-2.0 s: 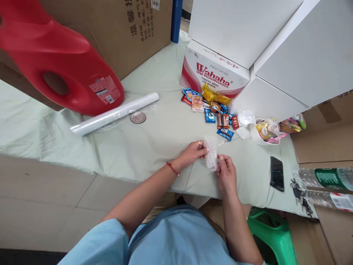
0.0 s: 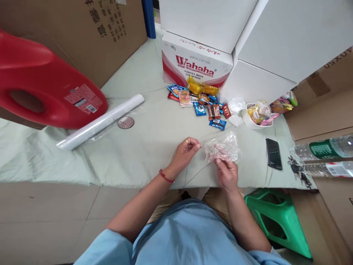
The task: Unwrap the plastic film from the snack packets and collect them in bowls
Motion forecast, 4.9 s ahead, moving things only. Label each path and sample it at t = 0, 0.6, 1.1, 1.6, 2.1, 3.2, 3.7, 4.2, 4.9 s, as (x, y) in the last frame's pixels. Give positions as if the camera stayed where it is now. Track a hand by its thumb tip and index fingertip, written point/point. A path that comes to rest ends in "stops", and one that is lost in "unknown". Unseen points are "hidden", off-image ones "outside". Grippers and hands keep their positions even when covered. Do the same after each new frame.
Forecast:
clear plastic film sheet: (222, 147) (203, 151) (213, 144) (200, 148) (204, 153) (203, 155) stops
left hand: (202, 146)/(197, 147) (194, 146)/(192, 148) (203, 158)/(198, 158) (188, 155)/(178, 144) (174, 153)/(173, 143) (188, 157)/(190, 151) (191, 141)/(186, 140) (186, 165)/(189, 145) (182, 169)/(184, 144)
right hand: (217, 158)/(216, 157) (207, 163)/(205, 162) (213, 154)/(218, 140) (201, 158)/(196, 157) (227, 163)/(230, 157) (211, 153)/(212, 143) (212, 154)/(210, 149) (215, 152)/(214, 148) (221, 120)/(224, 119)

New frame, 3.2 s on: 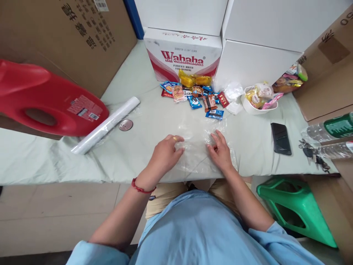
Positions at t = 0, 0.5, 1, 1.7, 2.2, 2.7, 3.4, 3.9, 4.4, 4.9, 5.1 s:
clear plastic film sheet: (200, 147) (197, 147) (197, 146) (198, 147) (198, 147) (198, 147) (192, 157) (192, 156) (187, 155) (190, 150) (190, 148)
yellow snack packet: (203, 80) (203, 80) (203, 80) (203, 80) (205, 79) (212, 93) (194, 146) (206, 139) (190, 148) stops
left hand: (183, 151)/(185, 145) (178, 134)/(175, 134) (185, 159)/(187, 139) (181, 163)/(181, 139) (180, 167)/(180, 139) (180, 170)/(179, 140) (176, 170)/(175, 142) (174, 158)/(175, 143) (165, 162)/(165, 145) (166, 173)/(172, 165) (164, 155)/(167, 157)
right hand: (208, 145)/(209, 135) (210, 145)/(208, 141) (212, 143)/(211, 140) (215, 110)/(219, 109) (186, 80)/(189, 73) (212, 98)/(213, 89) (192, 152)/(189, 140) (206, 145)/(202, 133) (207, 163)/(205, 145) (217, 160)/(212, 159) (215, 146)/(212, 140)

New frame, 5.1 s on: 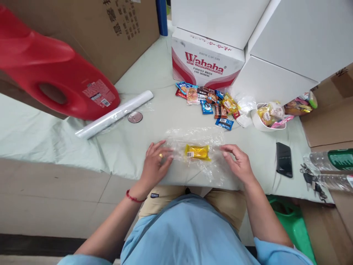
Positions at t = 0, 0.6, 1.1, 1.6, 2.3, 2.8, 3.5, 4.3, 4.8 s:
clear plastic film sheet: (197, 153) (195, 151) (194, 144) (198, 144) (196, 150) (187, 149) (194, 149) (186, 148) (185, 150)
yellow snack packet: (197, 152) (197, 152) (197, 152) (201, 152) (199, 153) (188, 149) (189, 146) (185, 148) (184, 150)
left hand: (171, 156)/(172, 158) (166, 148)/(168, 153) (153, 145)/(147, 138) (194, 156)/(201, 149) (195, 157)/(201, 151) (170, 151)/(172, 146) (203, 160)/(205, 154) (196, 167)/(203, 157) (165, 174)/(171, 172)
right hand: (225, 157)/(221, 150) (209, 182)/(207, 168) (229, 148)/(227, 142) (214, 151)/(206, 147) (201, 140)/(198, 141) (194, 157)/(188, 154) (200, 168)/(192, 166) (192, 144)/(191, 146) (178, 155)/(186, 147)

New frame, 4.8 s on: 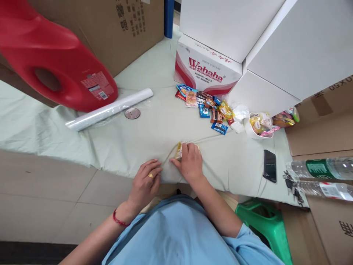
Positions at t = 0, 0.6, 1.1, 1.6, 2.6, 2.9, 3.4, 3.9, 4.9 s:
clear plastic film sheet: (182, 149) (188, 162) (253, 142) (250, 139) (252, 142) stops
yellow snack packet: (180, 149) (188, 161) (253, 142) (250, 139) (252, 142) stops
clear plastic film sheet: (238, 127) (238, 127) (238, 127) (238, 127) (201, 166) (198, 170) (194, 165) (198, 165) (210, 171)
left hand: (159, 173)/(166, 171) (192, 166)/(186, 161) (153, 146)/(151, 143) (153, 149)/(155, 149) (202, 174)/(201, 167) (191, 157)/(188, 160) (192, 158)/(189, 154) (196, 167)/(193, 163) (207, 184)/(205, 167)
right hand: (174, 155)/(182, 147) (197, 167)/(195, 159) (255, 141)/(258, 144) (257, 140)/(257, 141) (200, 168)/(201, 170) (210, 166)/(211, 170) (194, 175)/(192, 173) (198, 171)/(198, 173) (221, 167)/(221, 168)

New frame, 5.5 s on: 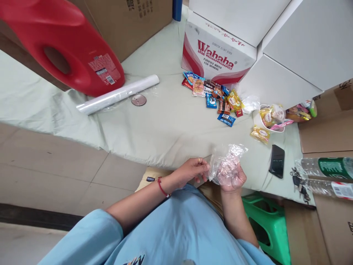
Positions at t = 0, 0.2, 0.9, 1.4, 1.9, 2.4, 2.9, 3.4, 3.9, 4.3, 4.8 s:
clear plastic film sheet: (227, 164) (224, 160) (229, 163) (207, 146) (204, 148) (201, 149) (209, 150) (198, 143) (203, 149) (192, 148) (200, 151)
left hand: (213, 165)/(208, 170) (207, 161)/(201, 163) (210, 165)/(207, 165) (170, 145)/(168, 145) (181, 170)/(177, 172) (184, 156)/(193, 155) (189, 147)/(183, 148) (170, 137)/(170, 136) (204, 145)/(194, 125) (160, 133)/(162, 130) (196, 137)/(198, 135)
right hand: (236, 162)/(231, 158) (241, 163)/(235, 161) (248, 162)/(242, 165) (245, 159)/(245, 158) (237, 141)/(236, 136) (214, 151)/(207, 149) (199, 191)/(193, 190) (189, 150)/(192, 134) (190, 146)/(192, 126) (181, 150)/(191, 124) (187, 146)/(188, 126)

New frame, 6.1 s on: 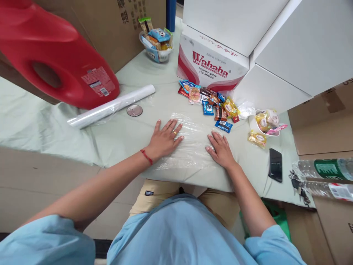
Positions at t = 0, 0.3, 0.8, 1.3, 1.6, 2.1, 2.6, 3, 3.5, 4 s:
clear plastic film sheet: (193, 145) (188, 147) (188, 147) (188, 147) (188, 147) (188, 147) (188, 147) (188, 147) (185, 152) (191, 139)
yellow snack packet: (230, 108) (230, 108) (213, 122) (197, 142) (190, 142) (195, 143) (192, 144) (195, 137) (190, 148) (190, 148)
left hand: (183, 137)/(184, 125) (181, 137)/(182, 125) (182, 137)/(182, 125) (182, 137)/(182, 125) (181, 136)/(182, 124) (162, 176)/(169, 158) (167, 160)/(174, 147) (165, 163)/(172, 149) (147, 175)/(158, 170) (162, 130)/(163, 128)
right hand: (207, 148)/(207, 137) (235, 117)/(237, 115) (217, 128)/(217, 128) (200, 145)/(197, 136) (195, 145)/(190, 137) (211, 176)/(209, 166) (198, 149)/(194, 136) (198, 142)/(196, 133) (210, 178)/(206, 168) (220, 143)/(219, 140)

